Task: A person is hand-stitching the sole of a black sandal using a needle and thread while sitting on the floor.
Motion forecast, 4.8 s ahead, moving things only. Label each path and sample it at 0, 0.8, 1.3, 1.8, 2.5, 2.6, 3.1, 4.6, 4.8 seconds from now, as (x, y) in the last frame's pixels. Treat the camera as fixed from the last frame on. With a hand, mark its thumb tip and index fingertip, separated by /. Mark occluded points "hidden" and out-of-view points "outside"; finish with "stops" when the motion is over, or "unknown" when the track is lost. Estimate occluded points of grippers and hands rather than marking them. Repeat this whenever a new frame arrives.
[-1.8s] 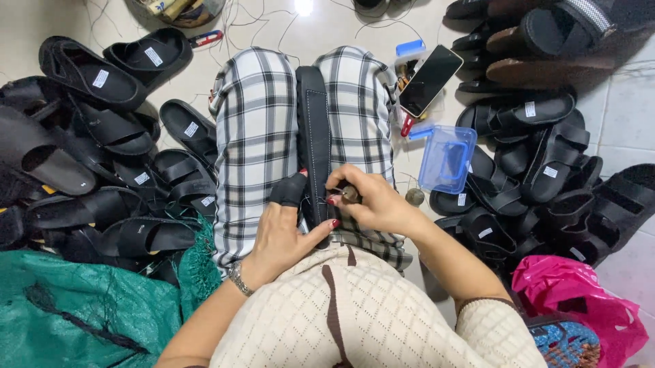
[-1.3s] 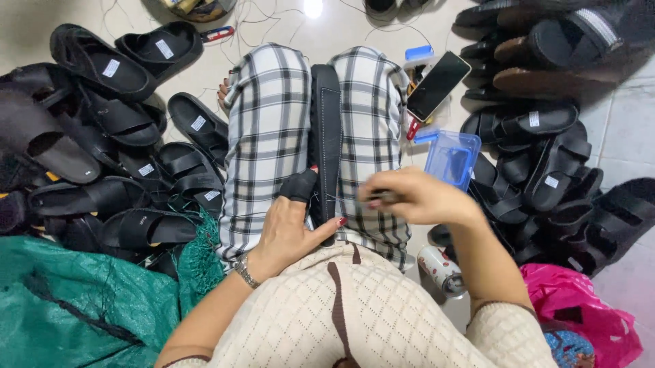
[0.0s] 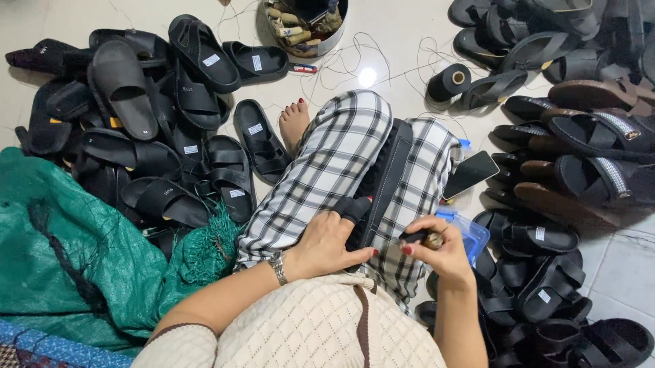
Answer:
wooden-handled stitching awl: (432, 240) (397, 234) (390, 238) (391, 238) (508, 255) (602, 299) (455, 236) (428, 208) (425, 207)
thin stitching thread: (387, 241) (356, 219) (357, 219) (356, 218) (354, 214) (355, 218) hidden (365, 224) (365, 223)
left hand: (372, 256)/(346, 232) (342, 226)/(336, 224) (340, 230)/(332, 230) (343, 231)/(334, 232) (318, 212)/(308, 232) (277, 192)/(263, 213) (344, 220)/(325, 222) (343, 236)/(314, 246) (339, 240)/(309, 251)
right hand: (401, 249)/(407, 229) (384, 241)/(382, 231) (384, 243)/(378, 234) (383, 245)/(377, 230) (503, 229)/(507, 231) (601, 270)/(602, 271) (436, 226)/(437, 216) (413, 193)/(409, 199) (407, 193)/(403, 200)

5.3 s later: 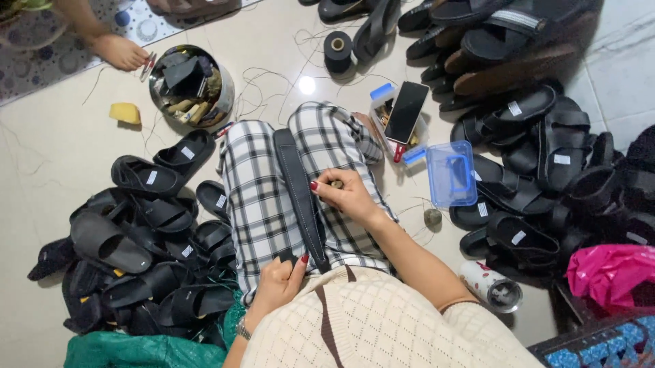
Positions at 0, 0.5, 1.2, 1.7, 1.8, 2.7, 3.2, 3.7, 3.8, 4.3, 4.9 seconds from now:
black sandal with white stitching: (300, 199) (300, 199) (289, 199) (298, 202) (300, 204) (303, 186) stops
wooden-handled stitching awl: (336, 185) (320, 196) (304, 212) (315, 206) (320, 203) (453, 210) (429, 207) (410, 204) (413, 209) (425, 177) (344, 217)
left hand: (303, 262)/(283, 284) (298, 253)/(281, 242) (317, 259)/(300, 252) (331, 259)/(307, 249) (337, 264)/(311, 248) (241, 208)/(229, 195) (251, 210)/(233, 191) (265, 208)/(240, 191) (270, 218)/(246, 194) (314, 256)/(285, 201) (321, 255)/(288, 187)
right hand: (312, 183)/(320, 193) (298, 198)/(310, 190) (288, 217)/(300, 195) (294, 219)/(307, 197) (302, 215)/(310, 196) (451, 215)/(451, 212) (429, 209)/(426, 204) (408, 212)/(410, 202) (416, 212)/(410, 207) (419, 183)/(415, 175) (349, 229)/(322, 218)

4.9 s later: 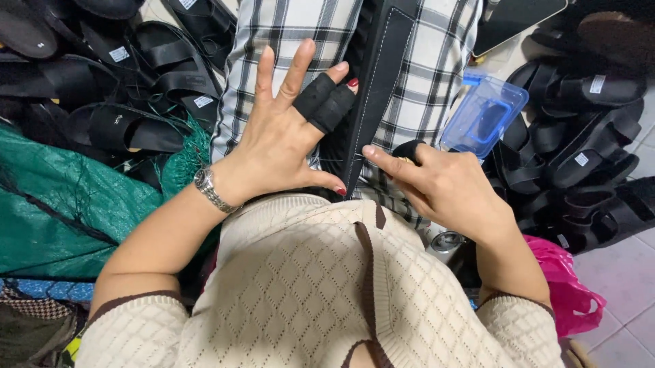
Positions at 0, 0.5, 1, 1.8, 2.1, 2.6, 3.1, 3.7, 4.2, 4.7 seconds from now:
wooden-handled stitching awl: (401, 164) (403, 162) (397, 160) (386, 165) (381, 164) (378, 161) (380, 166) (419, 175) (401, 174) (533, 177)
thin stitching thread: (356, 156) (356, 156) (356, 156) (342, 162) (336, 165) (347, 157) (345, 158) (360, 156) (368, 158) (350, 151)
left hand: (349, 199)/(353, 85) (348, 199)/(353, 86) (350, 192)/(358, 91) (352, 204)/(356, 92) (323, 177)/(307, 165) (341, 176)/(341, 157) (352, 180)/(339, 161) (363, 193)/(325, 151) (354, 186)/(341, 136) (286, 142)/(278, 145)
right hand: (395, 179)/(371, 151) (399, 178)/(369, 147) (398, 182)/(369, 142) (375, 171)/(364, 148) (379, 170)/(378, 157) (376, 165)/(376, 158) (380, 168)/(367, 157) (381, 174)/(385, 161) (408, 175)/(407, 177) (539, 146)/(531, 137)

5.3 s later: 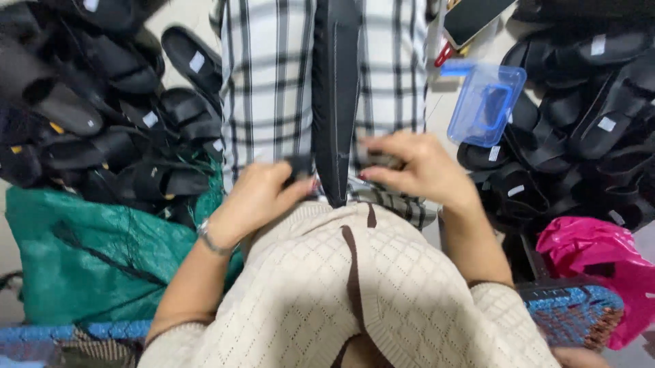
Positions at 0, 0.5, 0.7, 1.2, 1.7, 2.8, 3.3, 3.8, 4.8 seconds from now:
black sandal with white stitching: (337, 97) (337, 97) (337, 97) (337, 97) (337, 97) (344, 89) (344, 86) (338, 95) (342, 92)
wooden-handled stitching awl: (384, 160) (396, 115) (389, 112) (376, 116) (485, 93) (382, 134) (368, 139) (358, 145) (356, 157)
thin stitching thread: (340, 164) (336, 149) (335, 146) (332, 145) (334, 151) (342, 147) (342, 147) (322, 154) (328, 148)
left hand: (313, 188)/(285, 191) (307, 165)/(286, 169) (314, 185)/(290, 198) (308, 199)/(281, 216) (171, 152)/(160, 159) (332, 182)/(318, 68) (334, 178)/(321, 74) (301, 160)/(284, 162) (339, 178)/(318, 158)
right hand: (369, 170)/(365, 152) (382, 109)/(376, 119) (371, 102)/(366, 113) (350, 102)/(348, 113) (464, 107)/(461, 71) (386, 150)/(350, 130) (378, 155)/(342, 131) (354, 144)/(358, 141) (359, 158)/(341, 145)

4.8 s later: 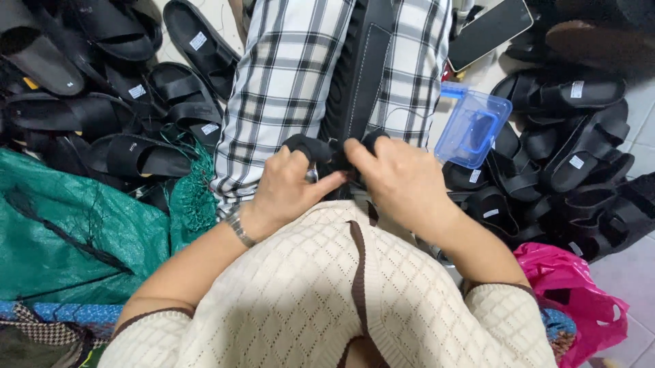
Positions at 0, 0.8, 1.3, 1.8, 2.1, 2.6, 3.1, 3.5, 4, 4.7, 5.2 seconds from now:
black sandal with white stitching: (360, 94) (358, 80) (355, 86) (355, 86) (355, 86) (355, 86) (355, 86) (355, 87) (360, 82) (359, 75) (359, 87)
wooden-handled stitching awl: (366, 159) (426, 162) (394, 163) (389, 156) (386, 152) (409, 122) (489, 93) (393, 145) (396, 143) (378, 148) (371, 146)
thin stitching thread: (336, 148) (369, 149) (356, 145) (345, 149) (349, 145) (340, 151) (343, 147) (344, 140) (344, 140) (344, 140) (336, 139)
left hand: (344, 179)/(325, 157) (358, 174)/(339, 99) (325, 153)/(321, 122) (193, 106)/(168, 96) (319, 171)/(292, 175) (315, 175)/(283, 185) (223, 168)/(237, 167) (324, 173)/(315, 63) (340, 188)/(346, 79) (335, 184)/(348, 84) (310, 172)/(315, 163)
right hand: (368, 161)/(353, 146) (399, 175)/(393, 161) (387, 144)/(383, 139) unknown

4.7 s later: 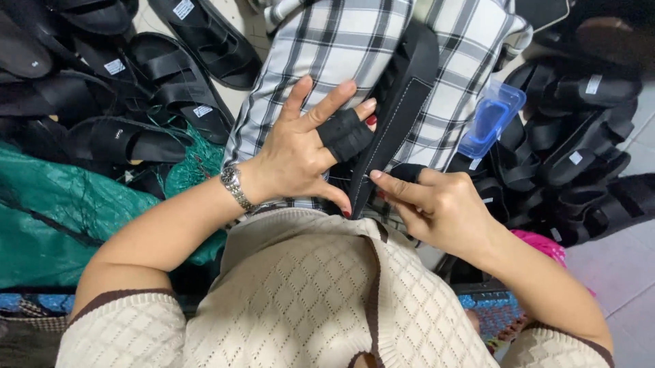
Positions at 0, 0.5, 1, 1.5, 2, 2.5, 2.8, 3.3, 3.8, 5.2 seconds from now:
black sandal with white stitching: (391, 123) (389, 130) (393, 129) (388, 131) (386, 134) stops
wooden-handled stitching awl: (401, 190) (393, 186) (396, 194) (433, 199) (410, 201) (423, 202) (430, 203) (471, 187) (519, 159) (405, 184)
thin stitching thread: (363, 179) (358, 180) (356, 179) (375, 181) (382, 182) (370, 174) (378, 180) (374, 184) (365, 171) (363, 179)
left hand: (354, 223)/(374, 121) (333, 224)/(338, 213) (354, 204)/(336, 180) (362, 213)/(339, 153) (359, 195)/(350, 160) (245, 146)/(225, 153) (325, 192)/(305, 179) (338, 201)/(301, 196) (206, 158)/(185, 181) (365, 221)/(371, 114)
right hand: (390, 198)/(376, 174) (390, 195)/(396, 188) (401, 199)/(386, 184) (394, 197)/(412, 175) (419, 193)/(417, 187) (638, 219)/(643, 226) (416, 204)/(423, 170) (451, 185)/(436, 188) (488, 158)/(486, 131) (389, 189)/(382, 166)

